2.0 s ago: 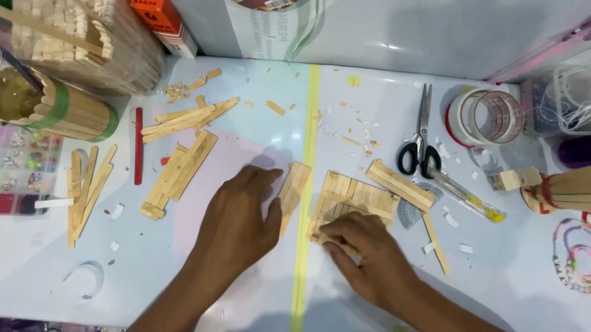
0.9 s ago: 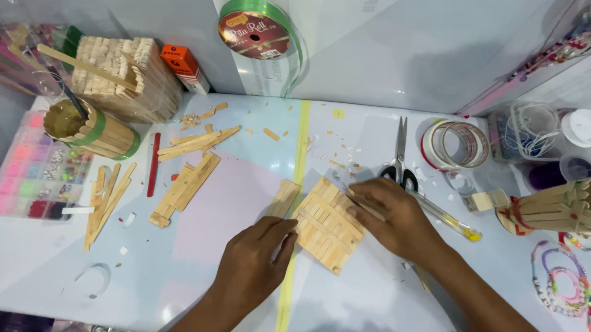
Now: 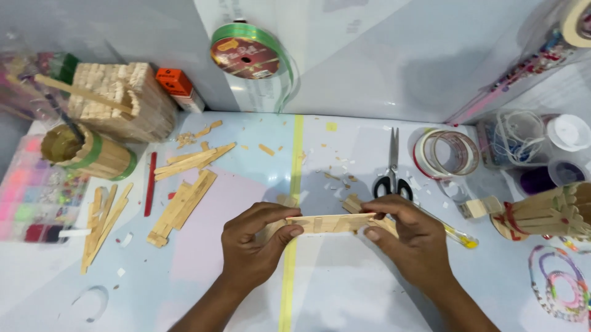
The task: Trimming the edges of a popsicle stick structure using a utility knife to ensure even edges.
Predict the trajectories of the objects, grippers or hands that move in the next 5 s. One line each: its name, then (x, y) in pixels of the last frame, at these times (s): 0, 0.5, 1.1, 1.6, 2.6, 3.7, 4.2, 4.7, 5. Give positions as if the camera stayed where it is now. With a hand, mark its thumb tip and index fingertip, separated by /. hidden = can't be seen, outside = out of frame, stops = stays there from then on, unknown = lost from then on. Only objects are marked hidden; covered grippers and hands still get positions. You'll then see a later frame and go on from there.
square popsicle stick panel: (331, 223) (323, 229) (319, 239) (322, 235) (334, 233) (308, 241) (302, 242) (296, 247) (296, 247)
narrow popsicle stick panel: (276, 224) (276, 224) (276, 224) (276, 224) (276, 224) (260, 201) (291, 194) (313, 224) (354, 202)
left hand: (301, 228)/(297, 213) (298, 231)/(296, 221) (299, 242)/(294, 236) (293, 236)/(290, 225) (288, 227)/(291, 228) (263, 210)/(265, 194) (285, 197)/(295, 189) (302, 227)/(315, 222) (291, 204)/(304, 181)
right hand: (367, 230)/(367, 208) (366, 222)/(361, 216) (369, 236)/(366, 226) (356, 238)/(354, 219) (372, 225)/(361, 218) (342, 242)/(340, 215) (342, 234)/(336, 218) (332, 246)/(334, 206) (370, 213)/(371, 207)

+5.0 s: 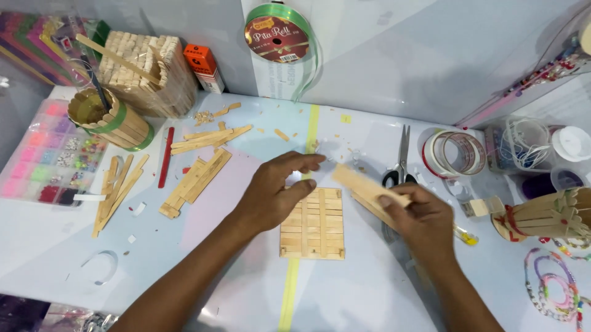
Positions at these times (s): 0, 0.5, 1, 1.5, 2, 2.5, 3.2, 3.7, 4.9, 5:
square popsicle stick panel: (312, 223) (312, 232) (323, 243) (318, 241) (316, 243) (318, 242) (317, 243) (317, 238) (284, 239) (284, 239)
narrow popsicle stick panel: (368, 189) (396, 171) (380, 180) (338, 206) (335, 208) (337, 212) (347, 198) (345, 196) (389, 176) (390, 178)
left hand: (312, 182)/(325, 162) (304, 224)/(304, 183) (295, 227)/(281, 186) (298, 208)/(308, 177) (303, 205)/(319, 178) (306, 203)/(321, 178) (290, 186)/(302, 167) (347, 303)/(350, 257) (279, 237)/(254, 189) (279, 236)/(258, 187)
right hand: (383, 200)/(384, 195) (404, 191)/(410, 179) (389, 196)/(389, 183) (354, 216)/(349, 211) (351, 221)/(347, 216) (362, 223)/(356, 214) (367, 211)/(368, 202) (357, 218)/(364, 199) (398, 190)/(403, 179) (400, 191)/(406, 178)

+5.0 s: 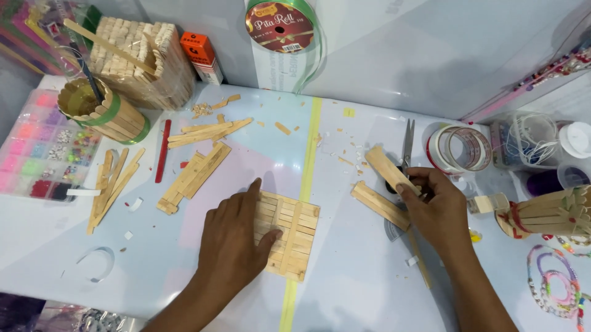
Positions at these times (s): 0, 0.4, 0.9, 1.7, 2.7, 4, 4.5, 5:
square popsicle stick panel: (283, 235) (289, 231) (308, 229) (310, 221) (288, 215) stops
narrow popsicle stick panel: (392, 173) (385, 177) (385, 175) (380, 176) (372, 179) stops
clear plastic protractor: (395, 228) (395, 228) (395, 228) hidden (405, 222) (309, 217) (305, 211) (302, 210)
left hand: (277, 233)/(255, 183) (285, 223)/(291, 175) (306, 220)/(322, 177) (311, 212)/(327, 171) (291, 206)/(309, 168) (284, 191)/(299, 167) (294, 209)/(301, 183) (298, 218)/(303, 187)
right hand: (402, 187)/(407, 174) (400, 192)/(403, 177) (396, 196)/(398, 185) (384, 216)/(386, 198) (402, 231)/(401, 213) (308, 198)/(294, 210) (331, 223)/(332, 221) (324, 221)/(326, 218)

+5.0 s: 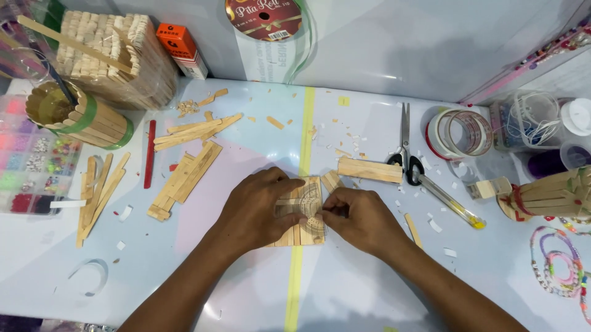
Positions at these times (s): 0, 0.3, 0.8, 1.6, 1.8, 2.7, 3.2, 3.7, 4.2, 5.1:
right hand: (324, 217)/(326, 213) (328, 221)/(327, 224) (325, 224)/(325, 205) (323, 231)/(320, 195) (325, 232)/(320, 195) (328, 223)/(319, 195) (327, 224)/(319, 194) (327, 223)/(320, 194) (327, 224)/(320, 194) (332, 220)/(323, 194)

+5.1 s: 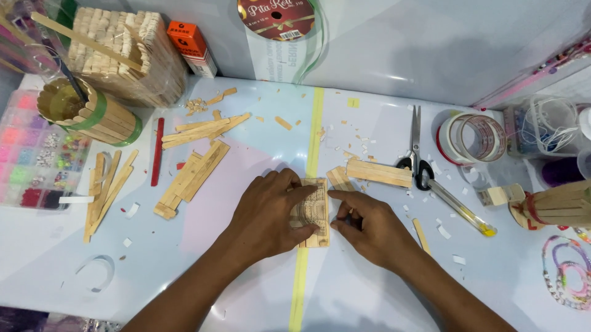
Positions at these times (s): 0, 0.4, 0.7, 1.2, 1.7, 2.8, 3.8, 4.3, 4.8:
clear and yellow utility knife: (461, 207) (461, 207) (461, 207) (461, 207) (454, 199) (357, 235) (342, 237) (338, 238) (347, 228)
left hand: (310, 226)/(312, 191) (312, 226)/(312, 190) (311, 227)/(312, 192) (313, 230)/(315, 188) (313, 228)/(314, 189) (314, 227)/(314, 187) (313, 228)/(314, 196) (314, 226)/(314, 212) (314, 228)/(318, 211)
right hand: (339, 224)/(331, 197) (338, 220)/(328, 200) (335, 223)/(326, 202) (371, 195)/(365, 177) (461, 217)/(463, 214) (364, 257)/(357, 225) (341, 256)/(341, 224) (337, 258)/(337, 226) (351, 250)/(348, 217)

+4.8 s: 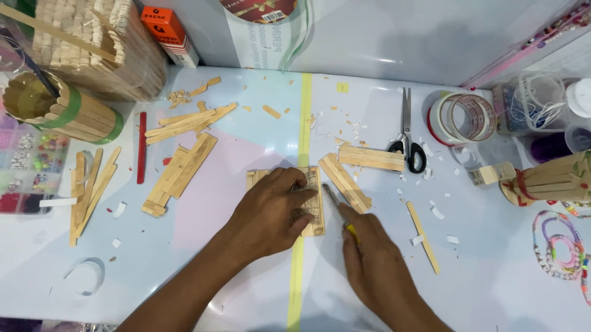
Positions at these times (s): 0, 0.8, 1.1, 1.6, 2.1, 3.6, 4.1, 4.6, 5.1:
clear and yellow utility knife: (343, 215) (359, 206) (354, 207) (355, 207) (353, 207) (358, 200) (345, 217) (338, 222) (337, 224)
right hand: (347, 237)/(343, 204) (366, 228)/(359, 196) (360, 228)/(352, 198) (360, 229)/(353, 198) (360, 230)/(352, 199) (371, 227)/(364, 205) (355, 243)/(354, 213) (346, 248)/(346, 216) (342, 249)/(345, 218)

